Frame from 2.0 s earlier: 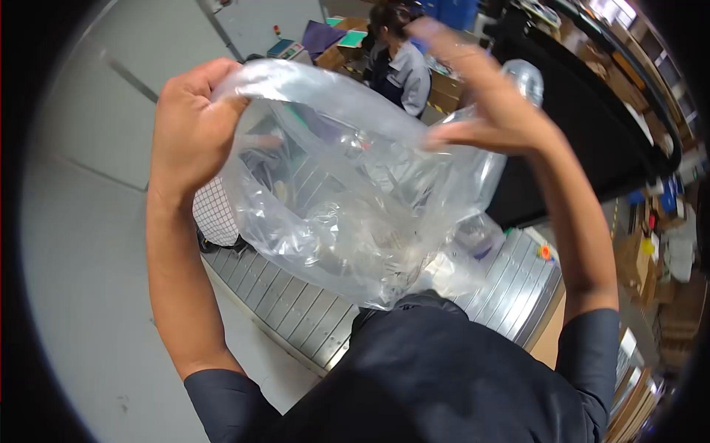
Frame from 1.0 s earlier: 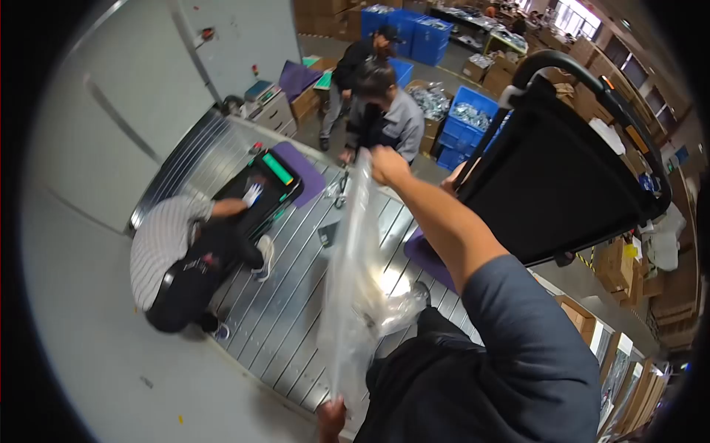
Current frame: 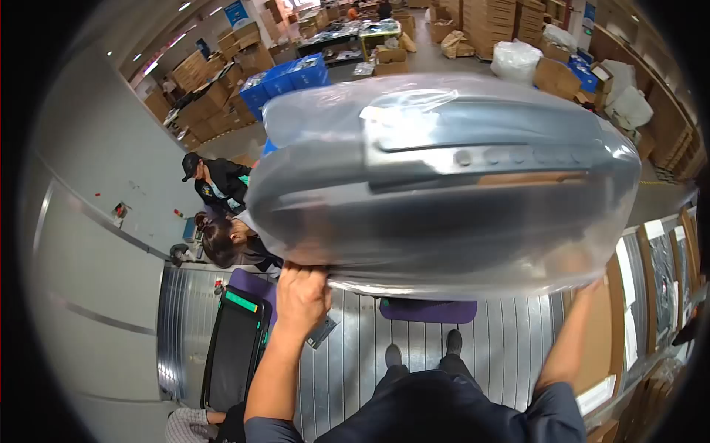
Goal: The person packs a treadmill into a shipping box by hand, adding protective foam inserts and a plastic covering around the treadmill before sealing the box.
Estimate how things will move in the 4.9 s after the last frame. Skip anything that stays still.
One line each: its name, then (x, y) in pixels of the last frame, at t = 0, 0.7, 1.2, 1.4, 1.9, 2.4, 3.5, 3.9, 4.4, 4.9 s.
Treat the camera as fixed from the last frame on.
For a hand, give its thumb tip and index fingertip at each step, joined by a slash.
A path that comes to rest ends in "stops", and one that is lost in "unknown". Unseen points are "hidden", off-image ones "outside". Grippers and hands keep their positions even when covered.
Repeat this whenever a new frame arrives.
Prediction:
large clear plastic bag: (444, 188) (435, 249) (455, 242) (459, 259) (464, 174) (459, 212) (508, 358) (519, 402) (528, 399) (592, 344)
black folded treadmill: (444, 199) (444, 199) (444, 199) (472, 262) (482, 199) (484, 208) (515, 390) (530, 425) (541, 409) (602, 346)
left hand: (320, 286)/(324, 271) (346, 321)/(323, 304) (362, 314)/(366, 296) (365, 312)/(365, 298) (374, 295)/(367, 277) (363, 281)/(355, 263) (408, 400)/(423, 401) outside (512, 435)/(510, 431) (584, 372)/(579, 373)
right hand: (596, 255)/(588, 244) (586, 258)/(580, 252) (610, 241)/(603, 232) (575, 261)/(568, 254) (600, 233)/(591, 221) (634, 215)/(624, 201) (637, 385)/(643, 361) (598, 442)/(597, 424) (570, 438)/(565, 436) (617, 380)/(611, 380)

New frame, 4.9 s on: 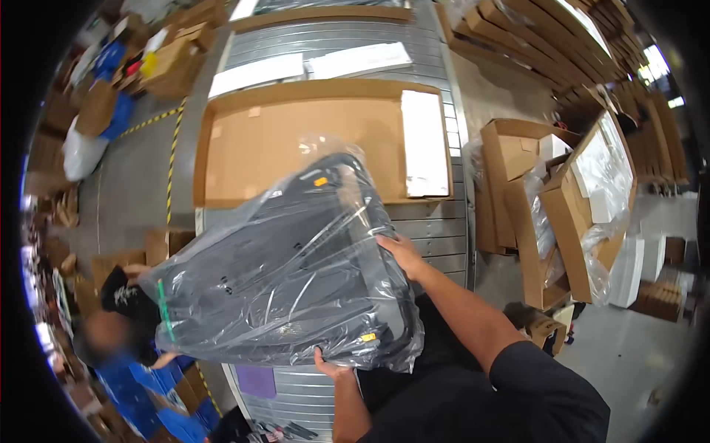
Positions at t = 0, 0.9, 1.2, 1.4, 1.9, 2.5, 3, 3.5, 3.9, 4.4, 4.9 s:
large clear plastic bag: (294, 271) (322, 150) (317, 157) (264, 102) stops
black folded treadmill: (294, 271) (323, 149) (317, 157) (268, 105) stops
flat black part in plastic sleeve: (300, 431) (300, 431) (300, 431) (300, 431) (300, 431) (300, 431) (294, 411) (273, 404) (279, 407) (296, 311) (346, 172)
clear accessory bag with cord and manual: (266, 432) (266, 432) (266, 432) (266, 432) (266, 432) (266, 432) (266, 432) (269, 400) (262, 396) (284, 299) (338, 136)
left hand: (317, 349)/(324, 336) (348, 192)/(347, 189) (338, 187)/(339, 187) (336, 193)/(331, 194) (333, 363)/(334, 363) (314, 426)/(312, 429) (294, 438)/(294, 437) (290, 440)/(290, 438) (297, 434)/(296, 432) (297, 403)/(290, 407) (268, 250)/(268, 251)
right hand: (378, 240)/(377, 241) (409, 133)/(401, 142) (405, 142)/(405, 151) (387, 171)/(391, 168) (310, 212)/(310, 211) (282, 358)/(285, 356) (284, 402)/(281, 400) (252, 401)/(255, 401) (268, 405)/(269, 407) (291, 315)/(293, 322) (339, 133)/(339, 138)

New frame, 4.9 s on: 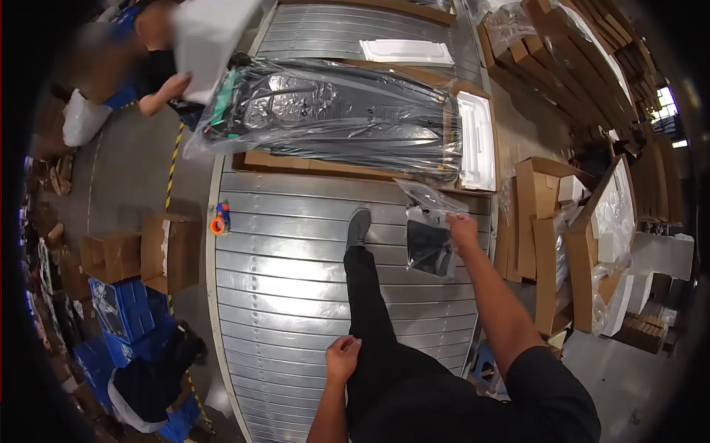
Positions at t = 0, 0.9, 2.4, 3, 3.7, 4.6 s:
large clear plastic bag: (333, 114) (333, 114) (375, 122) (393, 116) (441, 104) (419, 101)
black folded treadmill: (338, 114) (338, 114) (374, 122) (392, 116) (439, 105) (419, 103)
flat black part in plastic sleeve: (429, 246) (403, 118) stops
clear accessory bag with cord and manual: (427, 203) (437, 85) stops
long cardboard box tray: (361, 133) (361, 133) (399, 123) (431, 118) (417, 115) (417, 115)
left hand: (357, 344)/(351, 341) (431, 178)/(428, 182) (403, 158)/(401, 160) (422, 150)/(419, 146) (466, 146)/(465, 144) (411, 147)/(404, 165)
right hand: (448, 216)/(448, 223) (447, 166)/(441, 165) (490, 156)/(498, 151) (492, 150)/(495, 141) (518, 120)/(511, 120) (467, 144)/(471, 133)

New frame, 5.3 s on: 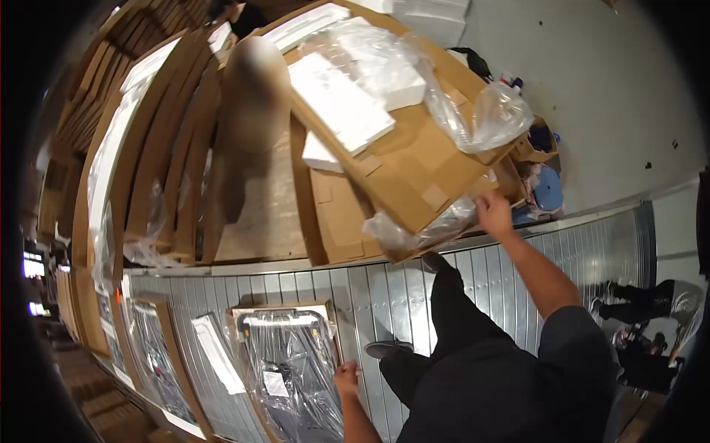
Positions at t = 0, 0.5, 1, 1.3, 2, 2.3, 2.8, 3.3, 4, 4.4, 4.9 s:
long cardboard box tray: (394, 127) (430, 105) (375, 152) (371, 166) (440, 294) (498, 316) (546, 376) (587, 414) stops
large clear plastic bag: (444, 89) (444, 89) (406, 133) (408, 170) (486, 288) (533, 311) (604, 375) (636, 385) (650, 372) (646, 391) (648, 361)
left hand: (354, 364)/(354, 365) (461, 176)/(451, 174) (483, 188)/(471, 197) (493, 237)/(488, 237) (549, 348)/(547, 349) (592, 339)/(590, 338) (635, 367)/(631, 371) (663, 363)/(661, 368) (669, 360)/(665, 361) unknown
right hand: (480, 201)/(479, 194) (501, 160)/(503, 161) (467, 273)/(464, 273) (470, 319)/(461, 314) (522, 192)/(514, 189) (558, 194)/(550, 193) (593, 305)/(583, 303) unknown

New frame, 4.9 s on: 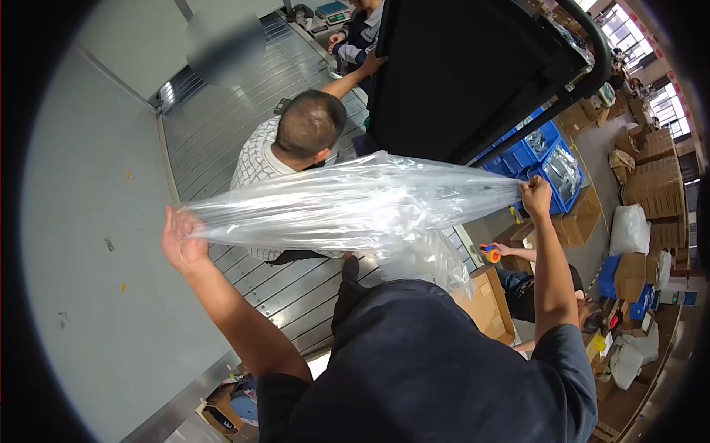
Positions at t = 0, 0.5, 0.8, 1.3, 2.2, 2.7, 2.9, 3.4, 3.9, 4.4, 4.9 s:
black folded treadmill: (472, 78) (472, 78) (472, 78) (472, 78) (517, 39) (488, 34) (491, 38) (528, 46) (520, 45) (538, 84) (533, 103)
large clear plastic bag: (366, 210) (333, 290) (424, 185) (405, 162) (337, 105) (356, 67) (386, 30) (462, 41) (454, 75) (483, 96) (478, 108)
left hand: (165, 209)/(169, 223) (249, 381)/(209, 346) (348, 267)/(338, 274) (328, 193)/(319, 197) (228, 40)/(227, 38) (339, 19)/(353, 33) (392, 8)/(400, 21) (493, 22)/(494, 16) (459, 9)/(464, 5) (518, 47)/(507, 42) (505, 42)/(499, 40)
right hand: (524, 181)/(527, 183) (371, 187)/(357, 177) (480, 50)/(470, 40) (499, 58)/(491, 47) (522, 68)/(534, 36) (526, 75)/(546, 49) (520, 74)/(542, 45) (538, 114)/(566, 99) (525, 96)/(552, 79) (536, 118)/(568, 105) (485, 243)/(485, 245)

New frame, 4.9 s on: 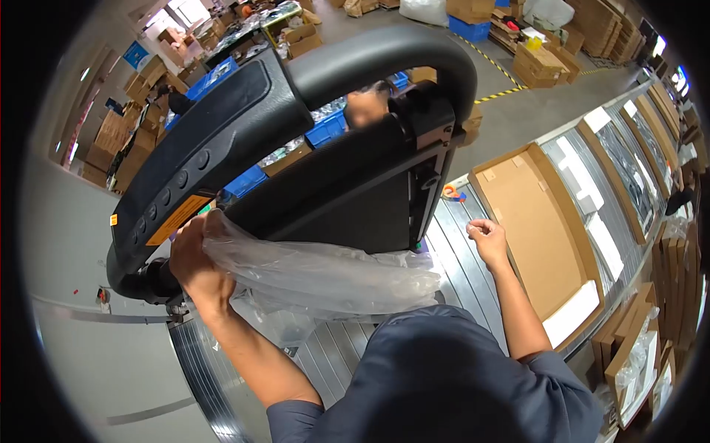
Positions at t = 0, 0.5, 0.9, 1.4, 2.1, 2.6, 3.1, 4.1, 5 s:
black folded treadmill: (311, 177) (316, 171) (321, 173) (325, 174) (314, 173) (344, 159) stops
large clear plastic bag: (322, 277) (338, 278) (343, 276) (357, 274) (328, 285) (271, 333) (250, 343) (229, 333) (325, 306)
small white foam sheet: hidden hidden hidden (468, 216) (427, 214) (274, 257) (316, 144) (316, 159) (515, 95)
small white foam sheet: hidden hidden hidden hidden (406, 233) (273, 265) (195, 316) (191, 262) (202, 272)
left hand: (217, 219)/(215, 220) (217, 217)/(220, 215) (225, 223)/(220, 214) (212, 215)/(225, 218) (240, 240)/(233, 210) (268, 283)/(251, 275) (198, 330)/(192, 330) (192, 281)/(188, 271) (211, 268)/(210, 259)
right hand: (469, 228)/(469, 226) (462, 249)/(463, 249) (469, 254)/(470, 253) (473, 226)/(475, 200) (434, 227)/(449, 182) (303, 256)/(298, 226) (327, 125)/(335, 115) (329, 139)/(330, 134) (518, 99)/(507, 93)

